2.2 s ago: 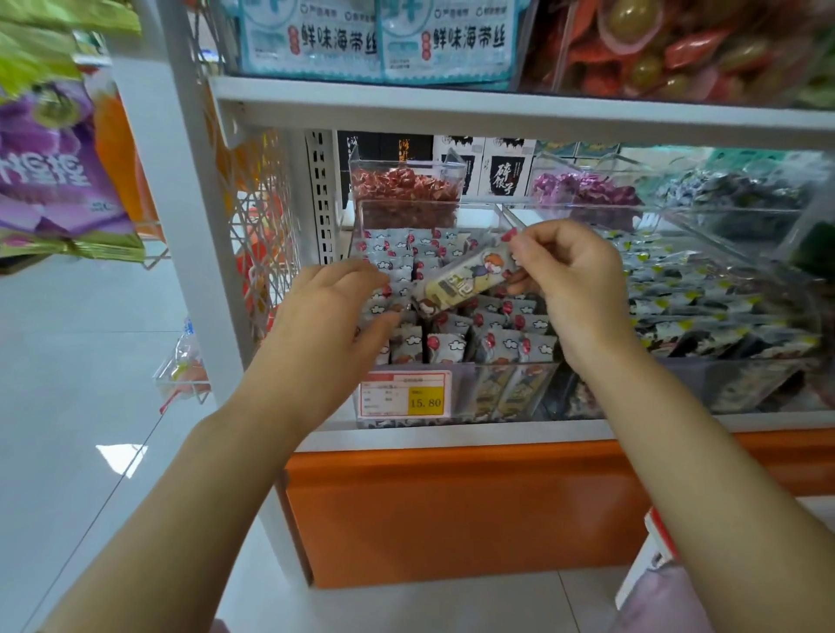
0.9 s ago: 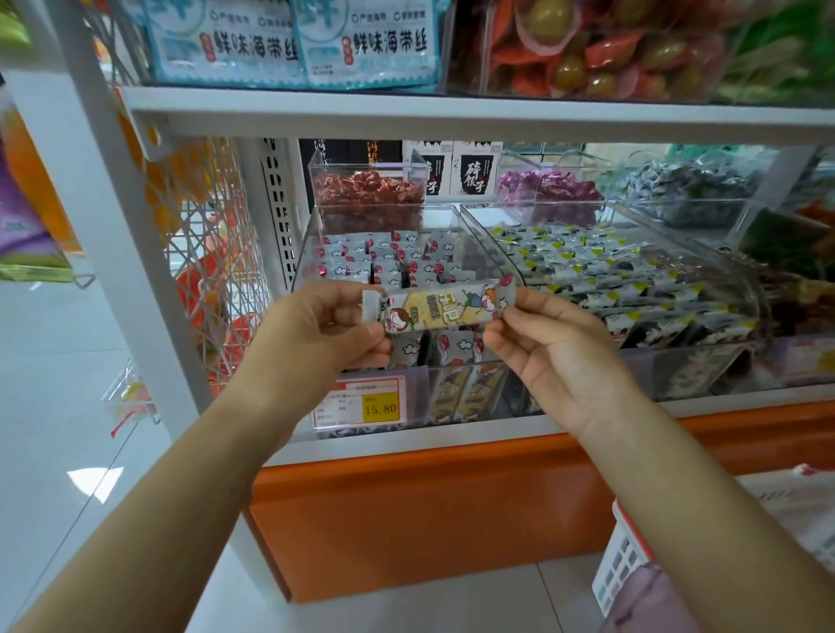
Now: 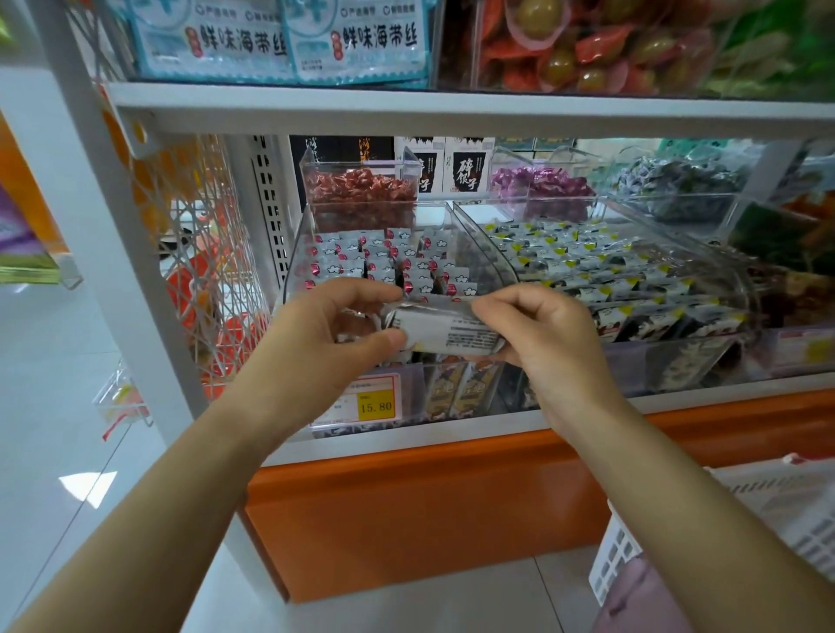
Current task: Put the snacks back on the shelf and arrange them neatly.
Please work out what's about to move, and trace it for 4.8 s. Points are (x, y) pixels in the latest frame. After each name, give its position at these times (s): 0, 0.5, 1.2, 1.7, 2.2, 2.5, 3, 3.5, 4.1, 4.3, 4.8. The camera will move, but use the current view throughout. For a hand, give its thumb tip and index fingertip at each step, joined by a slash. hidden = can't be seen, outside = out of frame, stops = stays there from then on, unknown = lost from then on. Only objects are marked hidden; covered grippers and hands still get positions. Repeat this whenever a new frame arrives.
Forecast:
small cartoon snack packet: (441, 328) (451, 344) (454, 341) (449, 327) (452, 282) (401, 294) (372, 288) (346, 329) hidden hidden hidden
small cartoon snack packet: hidden hidden hidden hidden hidden hidden hidden hidden (350, 317) (354, 293) (423, 287)
left hand: (403, 328)/(407, 285) (426, 313)/(424, 332) (430, 327)/(440, 317) (418, 304)/(430, 300) (354, 308)/(355, 297) (359, 343)/(352, 332) (339, 321)/(334, 303) (303, 311)/(314, 295) (293, 307)/(310, 290) (289, 300)/(311, 286) (348, 268)/(371, 284)
right hand: (469, 301)/(464, 312) (470, 301)/(465, 314) (480, 317)/(472, 326) (493, 300)/(474, 312) (475, 266)/(487, 248) (419, 267)/(431, 253) (346, 285)/(363, 249) (329, 318)/(341, 320) (340, 314)/(341, 303) (344, 263)/(349, 267) (481, 258)/(473, 264)

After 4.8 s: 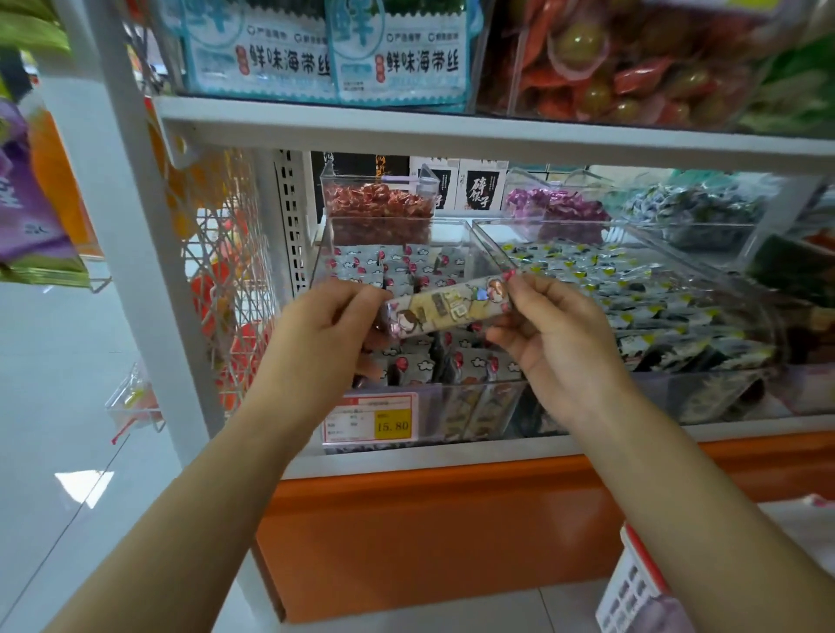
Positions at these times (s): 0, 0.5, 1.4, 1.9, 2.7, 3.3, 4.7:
small cartoon snack packet: (449, 307) (458, 304) (460, 332) (453, 338) (437, 371) (455, 368) (400, 293)
left hand: (375, 285)/(398, 301) (385, 297)/(395, 301) (426, 333)/(427, 290) (423, 346)/(426, 300) (414, 336)/(420, 347) (413, 357)/(428, 341) (355, 330)/(357, 308)
right hand: (508, 280)/(500, 286) (514, 323)/(512, 306) (490, 321)/(482, 316) (475, 317)/(473, 322) (457, 332)/(457, 347) (488, 345)/(480, 366) (378, 278)/(400, 259)

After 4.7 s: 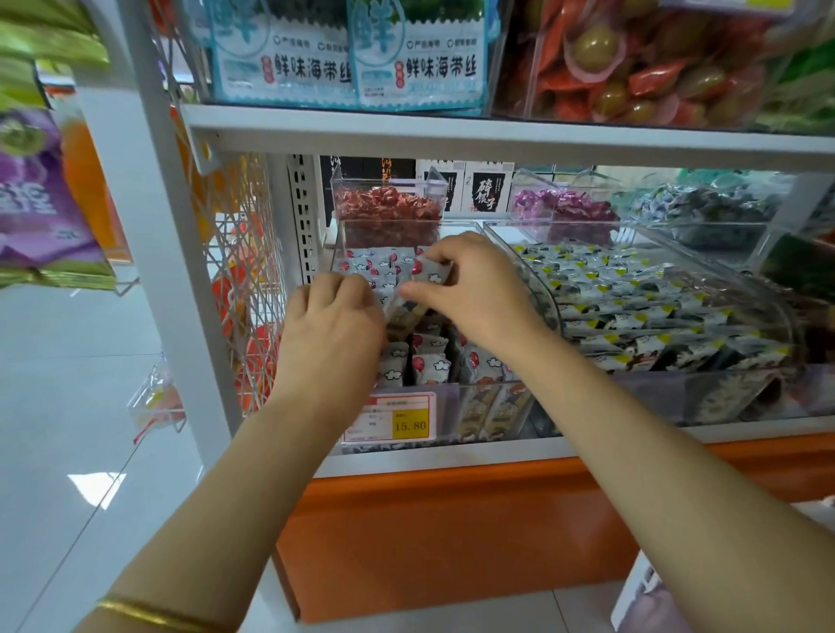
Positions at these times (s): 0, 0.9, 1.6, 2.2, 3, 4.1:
small cartoon snack packet: hidden (386, 308) (459, 296) (463, 304) (467, 334) (468, 360)
left hand: (371, 331)/(371, 310) (337, 317)/(344, 297) (397, 296)/(393, 272) (394, 303)/(399, 309) (426, 314)/(431, 294) (449, 332)/(447, 344)
right hand: (393, 280)/(414, 261) (378, 293)/(374, 294) (521, 277)/(512, 283) (521, 324)/(516, 301) (504, 323)/(498, 311) (491, 320)/(491, 334)

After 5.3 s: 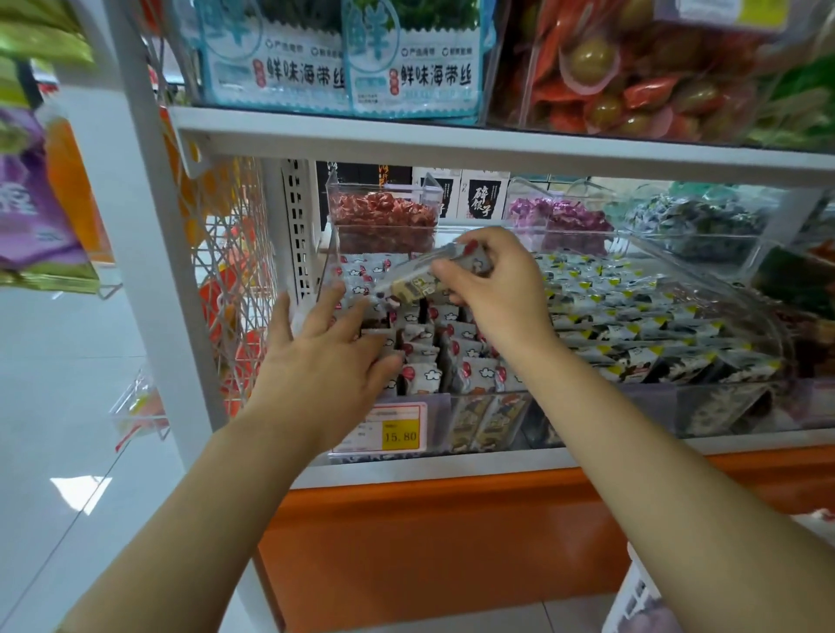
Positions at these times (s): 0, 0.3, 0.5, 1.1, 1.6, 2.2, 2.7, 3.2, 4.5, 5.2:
small cartoon snack packet: (428, 275) (389, 297) (375, 323) hidden hidden hidden hidden hidden hidden hidden
small cartoon snack packet: hidden hidden hidden (380, 283) (466, 315) (481, 313) (490, 315) (477, 327) (475, 367) (486, 364)
left hand: (399, 345)/(395, 323) (391, 354)/(391, 339) (373, 349)/(366, 318) (353, 329)/(357, 298) (418, 310)/(414, 292) (405, 295)/(414, 335) (420, 329)/(425, 340) (419, 313)/(424, 326) (445, 336)/(439, 363) (440, 346)/(454, 321)
right hand: (432, 259)/(451, 247) (365, 301)/(380, 283) (365, 310)/(374, 322) (372, 263)/(376, 270) (526, 295)/(517, 303) (541, 323)/(543, 313) (559, 316)/(560, 302) (541, 318)/(523, 311) (506, 324)/(501, 329) (522, 342)/(512, 351)

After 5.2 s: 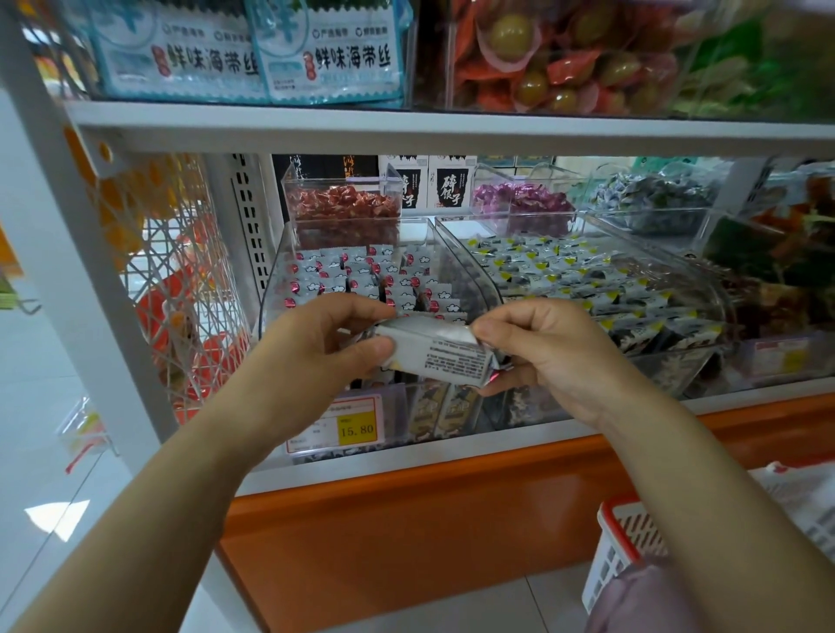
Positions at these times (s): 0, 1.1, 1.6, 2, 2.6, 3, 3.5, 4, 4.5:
small cartoon snack packet: (436, 351) (352, 263) hidden hidden hidden hidden hidden hidden hidden
small cartoon snack packet: hidden hidden hidden hidden (329, 265) (405, 275) (429, 304) (433, 304) (429, 324)
left hand: (388, 336)/(399, 310) (338, 323)/(314, 280) (327, 335)/(289, 268) (315, 321)/(286, 262) (320, 318)/(292, 267) (337, 288)/(321, 238) (363, 298)/(364, 309) (362, 307)/(374, 298) (397, 323)/(398, 283)
right hand: (471, 326)/(461, 336) (337, 247)/(352, 231) (338, 250)/(330, 255) (339, 222)/(340, 233) (330, 239)/(332, 246) (464, 252)/(459, 260) (483, 304)/(477, 300) (489, 311)/(493, 299) (460, 311)/(454, 305)

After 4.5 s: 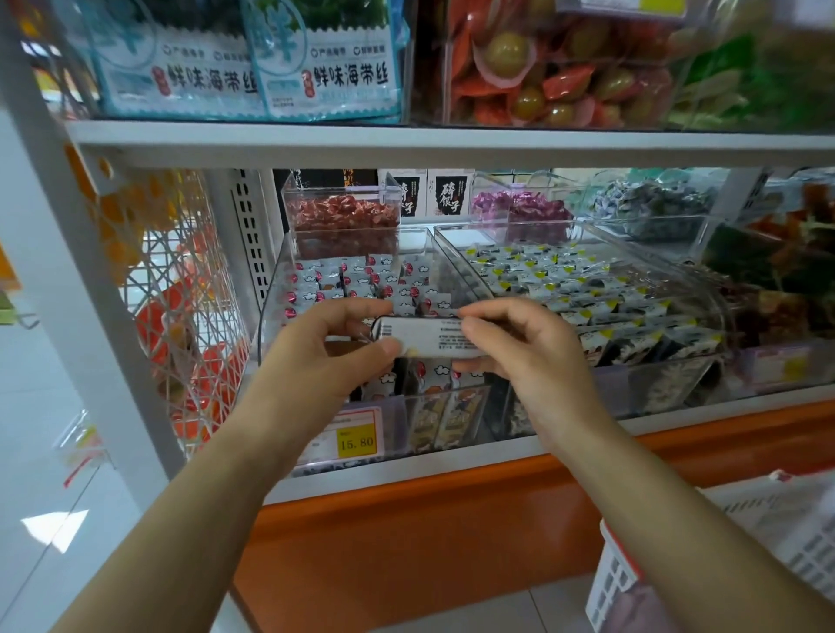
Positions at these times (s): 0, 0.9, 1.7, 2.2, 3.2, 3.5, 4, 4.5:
small cartoon snack packet: (428, 337) (422, 367) (402, 318) (351, 258) hidden hidden hidden hidden
small cartoon snack packet: hidden hidden hidden hidden hidden (331, 275) (415, 290) (417, 311)
left hand: (396, 336)/(396, 296) (390, 331)/(389, 356) (353, 299)/(370, 307) (325, 316)/(294, 290) (329, 324)/(305, 302) (330, 326)/(305, 296) (350, 301)/(330, 266) (356, 312)/(362, 321)
right hand: (459, 323)/(452, 317) (449, 322)/(448, 343) (420, 330)/(423, 282) (340, 247)/(356, 238) (336, 248)/(328, 253) (322, 263)/(326, 265) (461, 262)/(456, 267) (474, 329)/(472, 302)

